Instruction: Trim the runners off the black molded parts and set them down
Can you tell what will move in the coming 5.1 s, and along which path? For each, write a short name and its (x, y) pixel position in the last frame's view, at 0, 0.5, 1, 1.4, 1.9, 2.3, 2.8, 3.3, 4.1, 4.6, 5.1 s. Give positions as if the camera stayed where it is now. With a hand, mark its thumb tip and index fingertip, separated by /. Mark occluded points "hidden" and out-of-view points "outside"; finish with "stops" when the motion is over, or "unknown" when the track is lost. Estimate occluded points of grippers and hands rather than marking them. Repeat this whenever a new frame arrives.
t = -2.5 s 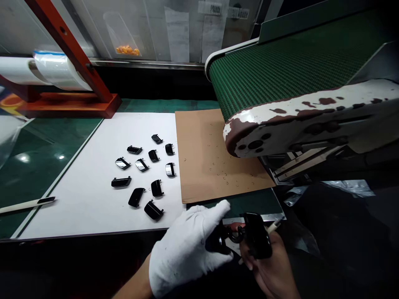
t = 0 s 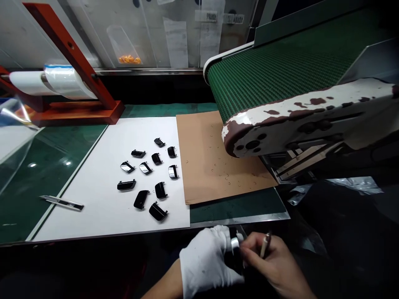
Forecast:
glossy black molded part: (234, 249) (207, 188) stops
glossy black molded part: (266, 239) (262, 234) (233, 242) (233, 236) (225, 232) (231, 237) (232, 244) (248, 264) (240, 237) (253, 249) (257, 265)
black plastic runner: (242, 241) (284, 243) (254, 239) (251, 232) (239, 225) (242, 227) (245, 236) hidden hidden hidden hidden
cream-handled trimming knife: (266, 244) (302, 243) (263, 228) (258, 222) (270, 228) (272, 233) (265, 243) (265, 247) (380, 227) (292, 245) (268, 243)
left hand: (252, 276)/(251, 264) (211, 196)/(209, 175) (251, 286)/(228, 209) (250, 270)/(224, 198) (240, 245)/(231, 202) (234, 235)/(240, 209) (236, 253)/(239, 220) (268, 286)/(271, 244) (250, 253)/(244, 209) (284, 286)/(258, 213) outside/(261, 220)
right hand: (238, 256)/(246, 264) (281, 242)/(272, 239) (247, 233)/(240, 239) (244, 228)/(237, 231) (244, 224)/(241, 220) (244, 227)/(241, 224) (248, 233)/(246, 235) (258, 244)/(249, 247) (364, 215)/(375, 218) (283, 281)/(271, 245) outside/(259, 256)

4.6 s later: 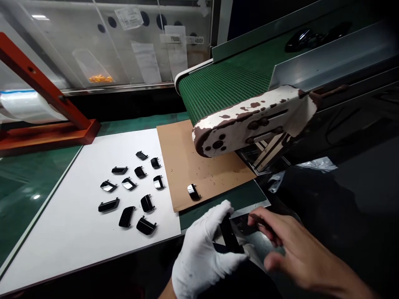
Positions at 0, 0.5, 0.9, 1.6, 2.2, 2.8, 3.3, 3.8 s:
glossy black molded part: (229, 235) (231, 247) (232, 245) (230, 242) (231, 242) (233, 242) (234, 242) (230, 237)
cream-handled trimming knife: (262, 224) (245, 228) (241, 227) (237, 225) (237, 228) (240, 225) (240, 227) (238, 228)
left hand: (254, 259)/(232, 203) (257, 277)/(232, 208) (256, 275)/(232, 206) (250, 267)/(229, 207) (252, 262)/(233, 209) (254, 265)/(236, 205) (253, 263)/(238, 209) (252, 259)/(231, 204)
right hand: (254, 255)/(249, 230) (232, 288)/(240, 243) (237, 288)/(236, 239) (237, 280)/(237, 235) (238, 281)/(241, 240) (241, 286)/(245, 243) (240, 283)/(249, 245) (236, 272)/(249, 248)

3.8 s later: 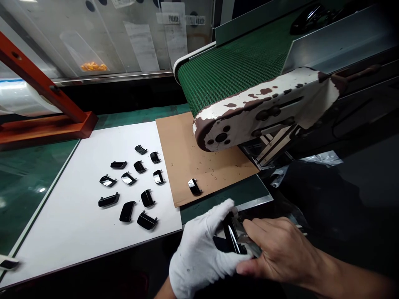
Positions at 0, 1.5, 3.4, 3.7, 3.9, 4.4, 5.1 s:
glossy black molded part: (195, 187) (195, 187) (195, 187) (195, 192) (195, 192) (213, 212) (212, 222)
glossy black molded part: (233, 236) (219, 224) hidden hidden hidden hidden hidden
cream-handled trimming knife: (241, 226) (248, 235) hidden hidden hidden (242, 226) (239, 232)
left hand: (257, 259)/(234, 201) (239, 241)/(220, 193) (89, 220)/(88, 222) (89, 221)/(87, 222) (77, 223)/(82, 231) (78, 225)/(87, 228) (82, 220)/(95, 220)
right hand: (241, 274)/(252, 247) (257, 205)/(236, 214) (144, 193)/(143, 196) (191, 209)/(190, 206) unknown

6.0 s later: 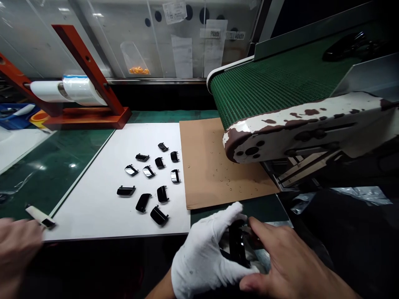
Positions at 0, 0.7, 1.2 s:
left hand: (266, 285)/(244, 205) (264, 276)/(240, 208) (264, 277)/(239, 209)
right hand: (245, 284)/(248, 247) (241, 280)/(242, 242) (241, 277)/(242, 244)

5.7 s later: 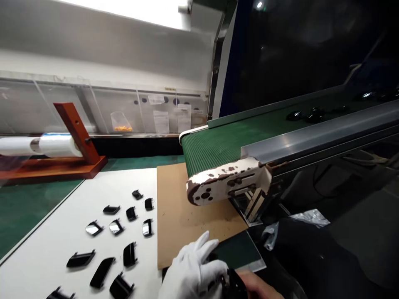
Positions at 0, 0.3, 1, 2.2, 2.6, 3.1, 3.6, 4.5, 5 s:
cream-handled trimming knife: hidden hidden (263, 260) (241, 268) (238, 267) (232, 265) (231, 271) (250, 274) (262, 276)
glossy black molded part: hidden (214, 269) (220, 266) (196, 281) (197, 287) outside outside (195, 293) (186, 247)
glossy black molded part: (236, 285) (246, 284) (255, 261) (227, 272) (227, 277) (232, 293) (229, 295) (231, 279) (231, 271)
black plastic runner: hidden hidden (237, 260) (212, 274) (212, 275) (217, 297) (218, 298) (238, 287) (249, 280)
left hand: (207, 278)/(226, 270) (215, 279)/(223, 258) (212, 284)/(199, 233) outside/(203, 242) outside/(208, 246) outside/(201, 258) outside/(207, 262) (173, 266)/(176, 250) (192, 266)/(188, 234)

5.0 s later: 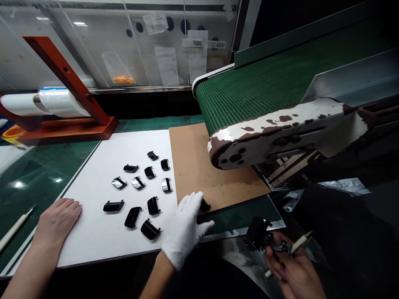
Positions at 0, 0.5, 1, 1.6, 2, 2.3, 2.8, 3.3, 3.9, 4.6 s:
cream-handled trimming knife: (297, 245) (270, 242) (284, 246) (273, 252) (268, 261) (272, 257) (309, 251) (344, 245) (259, 254) (251, 247)
glossy black molded part: (256, 233) (235, 251) (230, 247) (225, 259) (232, 287) (230, 270) (226, 261) (221, 251) (238, 270) (239, 265)
black plastic runner: (279, 245) (252, 243) (246, 240) (242, 254) (243, 269) (243, 260) hidden hidden hidden hidden
left hand: (210, 220)/(205, 194) (261, 290)/(240, 213) (242, 260)/(234, 215) (237, 272)/(230, 230) outside/(235, 251) (245, 282)/(243, 242) (234, 256)/(243, 235) (244, 269)/(226, 216) outside/(242, 226) outside/(245, 223)
right hand: (270, 241)/(267, 236) (247, 237)/(245, 252) (254, 236)/(246, 231) (244, 248)/(240, 251) (247, 266)/(242, 273) (246, 254)/(241, 258) unknown

